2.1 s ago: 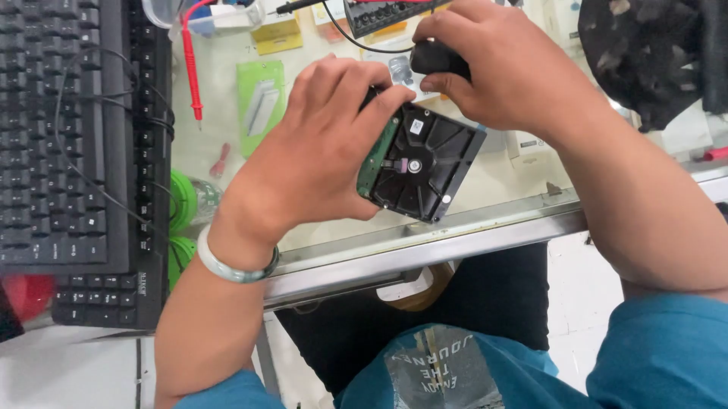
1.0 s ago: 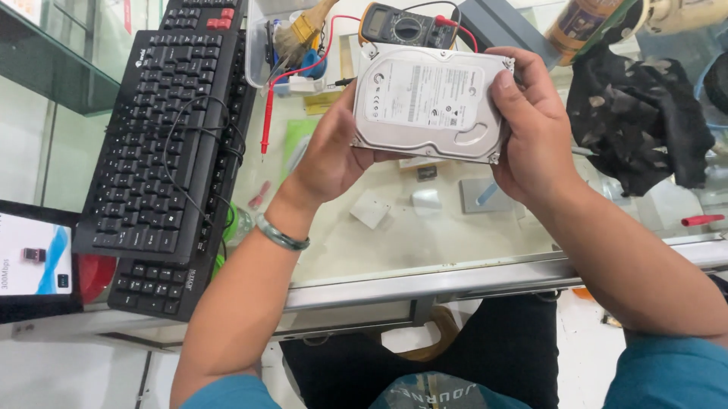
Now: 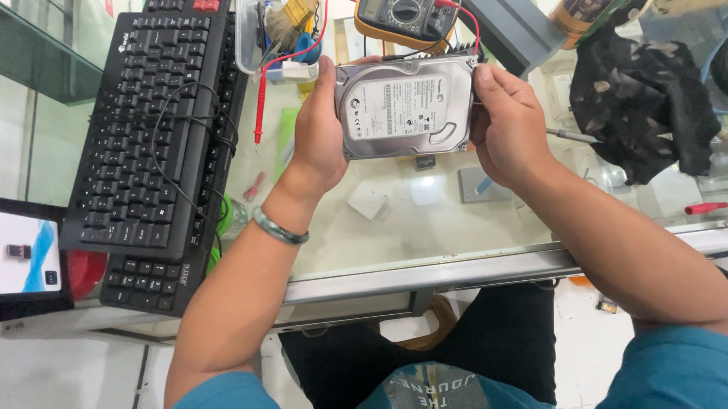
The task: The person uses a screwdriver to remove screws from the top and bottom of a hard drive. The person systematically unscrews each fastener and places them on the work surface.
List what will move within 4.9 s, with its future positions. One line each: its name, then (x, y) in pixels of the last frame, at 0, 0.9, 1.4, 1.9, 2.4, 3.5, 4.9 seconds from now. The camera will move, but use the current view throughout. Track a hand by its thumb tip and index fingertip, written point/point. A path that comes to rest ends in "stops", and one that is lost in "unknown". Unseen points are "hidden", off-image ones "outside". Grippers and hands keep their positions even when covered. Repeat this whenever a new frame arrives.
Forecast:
silver hard drive: (405, 108) (412, 196) (410, 188) (401, 203) (401, 204) (414, 200) (413, 202)
black-handled screwdriver: (553, 132) (553, 132) (496, 115) (518, 60) (522, 59) (494, 62) (471, 66)
left hand: (321, 57)/(380, 60) (421, 147)/(412, 131) (400, 151)/(390, 140) (386, 170)/(361, 159) (391, 273)/(420, 159) (421, 213)/(419, 142) (423, 189)/(431, 149)
right hand: (480, 69)/(475, 102) (419, 142)/(403, 143) (477, 140)/(475, 90) (541, 84)/(574, 20) (605, 22)/outside (510, 106)/(627, 26) (481, 114)/(566, 36)

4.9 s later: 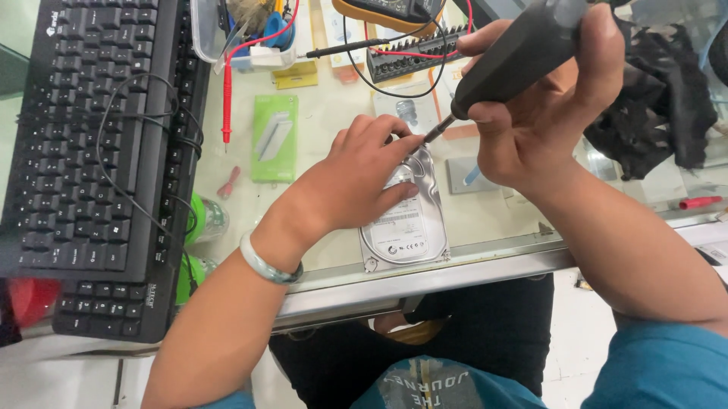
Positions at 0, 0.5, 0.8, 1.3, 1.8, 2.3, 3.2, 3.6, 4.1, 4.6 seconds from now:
black-handled screwdriver: (495, 77) (491, 69) (476, 62) (484, 61) (474, 73) (483, 68) (480, 67) (487, 69) (493, 67) hidden
left hand: (412, 190)/(420, 145) (412, 189)/(420, 145) (413, 191)/(418, 142) (428, 138)/(436, 71) (423, 134)/(442, 129) (431, 133)/(443, 114) (432, 133)/(448, 114) (441, 138)/(443, 116) (424, 131)/(445, 113) (353, 113)/(376, 105)
right hand: (481, 114)/(595, 27) (460, 110)/(586, 19) (459, 109)/(557, 3) (469, 86)/outside (440, 111)/(535, 23) (453, 116)/(542, 0) (477, 96)/(556, 6) (491, 89)/(586, 9) (469, 93)/(584, 7) unknown

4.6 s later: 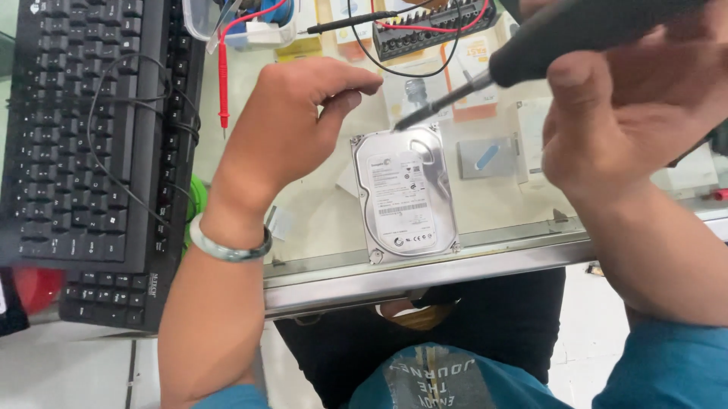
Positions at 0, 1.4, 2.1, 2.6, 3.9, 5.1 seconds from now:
black-handled screwdriver: hidden (391, 104) (388, 114) (376, 131) (397, 147) (429, 100)
left hand: (354, 96)/(380, 87) (356, 179)/(373, 181) (353, 188)/(368, 188) (351, 190)/(364, 201) (367, 202)/(387, 192) (383, 144)/(387, 136)

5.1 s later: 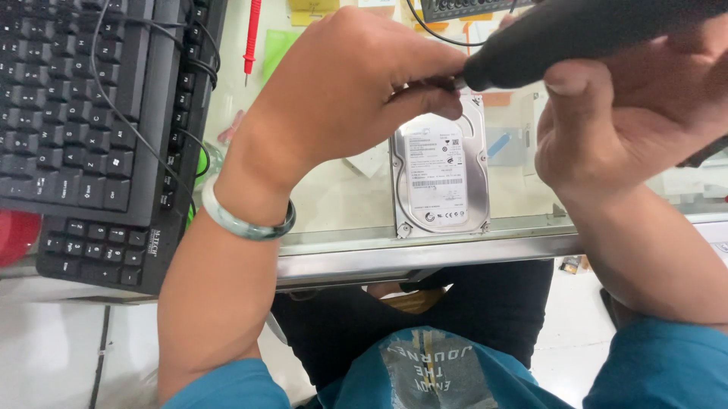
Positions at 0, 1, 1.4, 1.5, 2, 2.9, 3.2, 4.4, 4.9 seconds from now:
silver hard drive: (439, 166) (439, 166) (439, 166) (439, 166) (449, 150) (456, 162) stops
black-handled screwdriver: (523, 55) (481, 31) (447, 37) (440, 33) (431, 38) (472, 26) (478, 6) hidden outside
left hand: (452, 103)/(461, 94) (439, 81)/(445, 78) (419, 80)/(413, 82) (412, 88)/(423, 82) (420, 161)/(384, 78) (490, 255)/(504, 151) (500, 226)/(510, 151) (491, 229)/(513, 164) (495, 228)/(514, 163)
right hand: (561, 59)/(676, 2) (471, 57)/outside (438, 95)/outside unknown

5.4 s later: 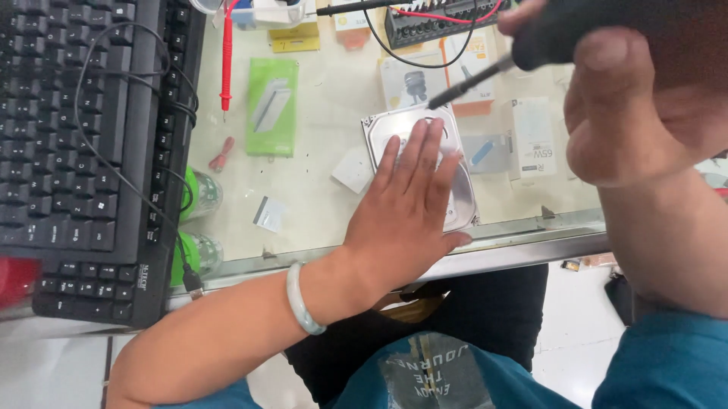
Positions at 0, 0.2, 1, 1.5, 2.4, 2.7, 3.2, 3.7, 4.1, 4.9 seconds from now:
silver hard drive: (421, 173) (418, 169) (417, 169) (417, 169) (415, 169) (416, 169) (414, 168) (410, 157) (410, 137) (409, 137)
black-handled screwdriver: (552, 40) (570, 78) (562, 78) (555, 91) (566, 107) (566, 108) (558, 92) (621, 86) (540, 151) (506, 161)
left hand: (476, 246)/(459, 152) (472, 232)/(434, 136) (468, 223)/(437, 129) (469, 223)/(438, 129) (469, 225)/(438, 129) (468, 225)/(437, 130) (468, 224)/(437, 129) (448, 189)/(430, 116) (413, 152)/(422, 100) (416, 150)/(424, 97)
right hand: (616, 57)/outside (601, 77)/(651, 3) (567, 84)/(632, 16) (567, 142)/(575, 44) (589, 122)/(590, 62) (603, 101)/(620, 63) (549, 108)/(599, 50) (706, 67)/(638, 45) (561, 169)/(559, 81) (495, 196)/(531, 97)

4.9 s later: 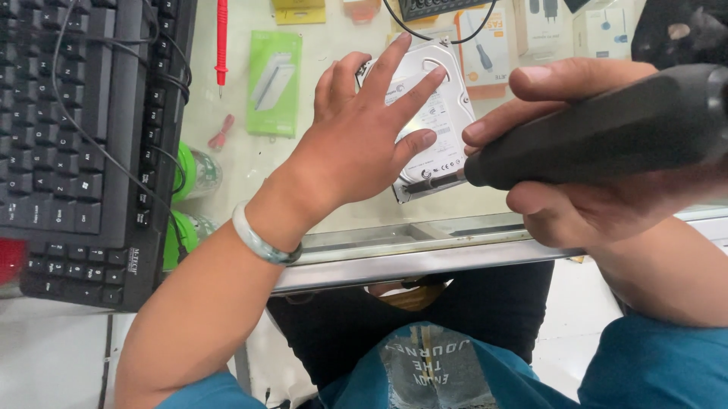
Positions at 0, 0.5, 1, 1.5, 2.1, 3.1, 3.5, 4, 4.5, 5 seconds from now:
black-handled screwdriver: (535, 150) (459, 170) (470, 167) (512, 147) (489, 149) (616, 123) (605, 104) (603, 105) (602, 110) (606, 156)
right hand: (518, 189)/(572, 76) (418, 228)/(542, 136) (467, 244)/(548, 101) (536, 217)/(626, 22) (451, 225)/(643, 36) (669, 128)/(645, 19) (645, 105)/(609, 32) (634, 110)/(616, 32) (635, 117)/(616, 35) (589, 183)/(600, 95)

